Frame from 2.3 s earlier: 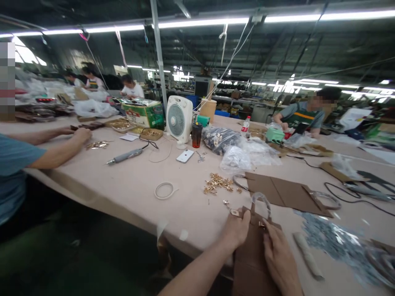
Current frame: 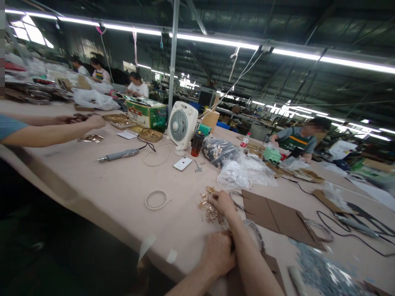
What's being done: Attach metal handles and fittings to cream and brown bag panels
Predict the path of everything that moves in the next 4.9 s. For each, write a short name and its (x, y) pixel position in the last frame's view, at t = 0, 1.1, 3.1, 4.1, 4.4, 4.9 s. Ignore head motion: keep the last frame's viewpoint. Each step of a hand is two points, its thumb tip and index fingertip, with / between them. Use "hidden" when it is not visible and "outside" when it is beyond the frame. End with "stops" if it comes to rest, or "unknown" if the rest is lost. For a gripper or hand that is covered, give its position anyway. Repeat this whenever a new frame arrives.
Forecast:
brown and cream bag panel with handle: (239, 275) outside (236, 282) (237, 270) stops
gold metal fitting: (210, 196) (245, 238) (238, 224) hidden hidden hidden
left hand: (236, 247)/(235, 246) (232, 225)/(233, 222) (230, 231)/(232, 230) (232, 233)/(234, 233) (231, 232)/(231, 235) (231, 234)/(232, 235)
right hand: (210, 199)/(211, 200) (251, 238)/(250, 235) (245, 218)/(241, 212) (216, 209)/(208, 203) (221, 192)/(218, 190) (216, 195)/(214, 193)

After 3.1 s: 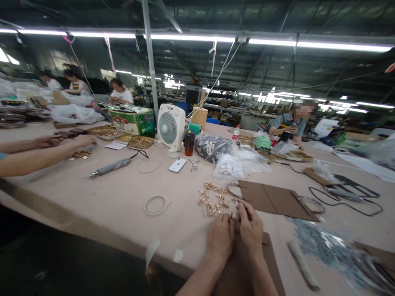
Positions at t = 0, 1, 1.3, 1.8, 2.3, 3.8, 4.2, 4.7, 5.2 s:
brown and cream bag panel with handle: (239, 267) (240, 257) (239, 257) (239, 256) (243, 287) outside stops
gold metal fitting: hidden hidden hidden (209, 186) (249, 182) hidden (279, 244) stops
left hand: (230, 221)/(231, 221) (231, 224)/(234, 222) (231, 223)/(232, 225) (231, 224)/(232, 225) (236, 219)/(235, 218) (271, 240)/(270, 226) (271, 264)/(262, 237) (274, 261)/(262, 235) (274, 261)/(262, 236)
right hand: (240, 207)/(237, 202) (214, 203)/(206, 200) (217, 187)/(214, 185) (213, 191)/(211, 188) (248, 183)/(248, 181) unknown

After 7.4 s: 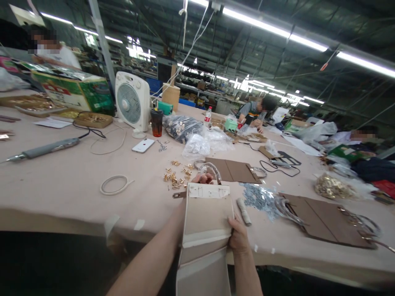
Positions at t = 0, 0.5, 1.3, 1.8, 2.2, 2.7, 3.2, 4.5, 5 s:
brown and cream bag panel with handle: (206, 241) (206, 245) (203, 238) (204, 238) (207, 237) (214, 237) stops
left hand: (204, 172)/(211, 183) (199, 188)/(201, 196) (207, 208)/(210, 198) (211, 209)/(213, 200) (223, 208)/(222, 205) (227, 204)/(226, 204) (229, 203)/(226, 204) (227, 211)/(224, 201) (226, 209)/(225, 201)
right hand: (230, 217)/(222, 206) (229, 213)/(230, 197) (221, 212)/(223, 204) (218, 215)/(221, 204) (219, 215)/(223, 203) (225, 217)/(228, 203) (263, 207)/(261, 202) (249, 195)/(247, 195) (249, 195)/(248, 196)

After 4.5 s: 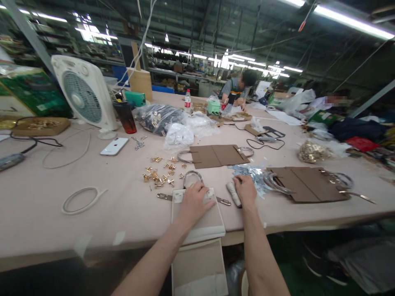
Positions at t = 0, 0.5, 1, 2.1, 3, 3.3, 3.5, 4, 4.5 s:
small silver backing plate: hidden (237, 177) (252, 174) (209, 192) (210, 195) (210, 195) (210, 195) (210, 195) hidden
small silver backing plate: hidden hidden hidden hidden hidden hidden hidden (251, 184) (198, 193)
left hand: (214, 202)/(210, 192) (213, 199)/(211, 191) (213, 201)/(211, 192) (211, 199)/(209, 192) (214, 198)/(211, 190) (212, 198)/(211, 190) (212, 201)/(210, 192) (188, 205)/(187, 192) (194, 205)/(190, 193)
right hand: (236, 178)/(235, 178) (237, 178)/(236, 179) (250, 177)/(250, 173) (209, 192)/(208, 192) (255, 191)/(251, 187) (252, 185)/(250, 179) (248, 186)/(247, 183) (251, 185)/(252, 183) (202, 194)/(200, 194)

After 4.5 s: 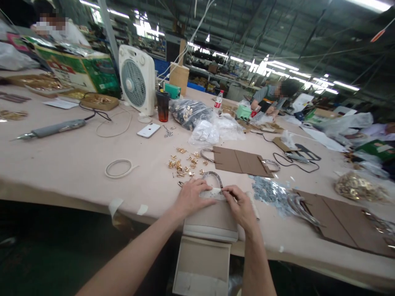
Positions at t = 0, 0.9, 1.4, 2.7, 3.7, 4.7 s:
small silver backing plate: (222, 191) (214, 192) stops
left hand: (215, 202)/(212, 189) (215, 202)/(213, 189) (215, 201)/(212, 189) (213, 186)/(208, 190) (210, 185)/(208, 191) (215, 185)/(215, 186)
right hand: (227, 193)/(223, 192) (215, 191)/(213, 193) (214, 192)/(212, 194) (217, 200)/(212, 198) (215, 194)/(213, 193) (305, 214)/(299, 210)

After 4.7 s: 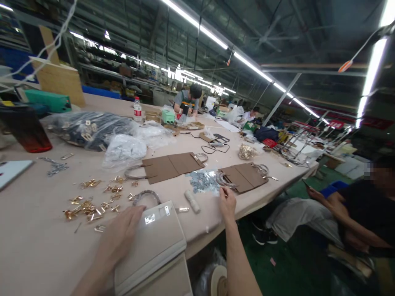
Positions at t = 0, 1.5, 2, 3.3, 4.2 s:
brown and cream bag panel with handle: (153, 261) (139, 280) (136, 280) (129, 286) (151, 268)
small silver backing plate: (222, 188) (151, 211) (137, 217) (111, 241) (117, 233)
left hand: (141, 211)/(146, 210) (122, 238)/(122, 234) (128, 240)/(123, 227) (125, 242)/(122, 226) (154, 236)/(162, 218)
right hand: (222, 189)/(220, 188) (152, 215)/(155, 208) (139, 218)/(142, 211) (116, 235)/(114, 233) (213, 195)/(213, 192)

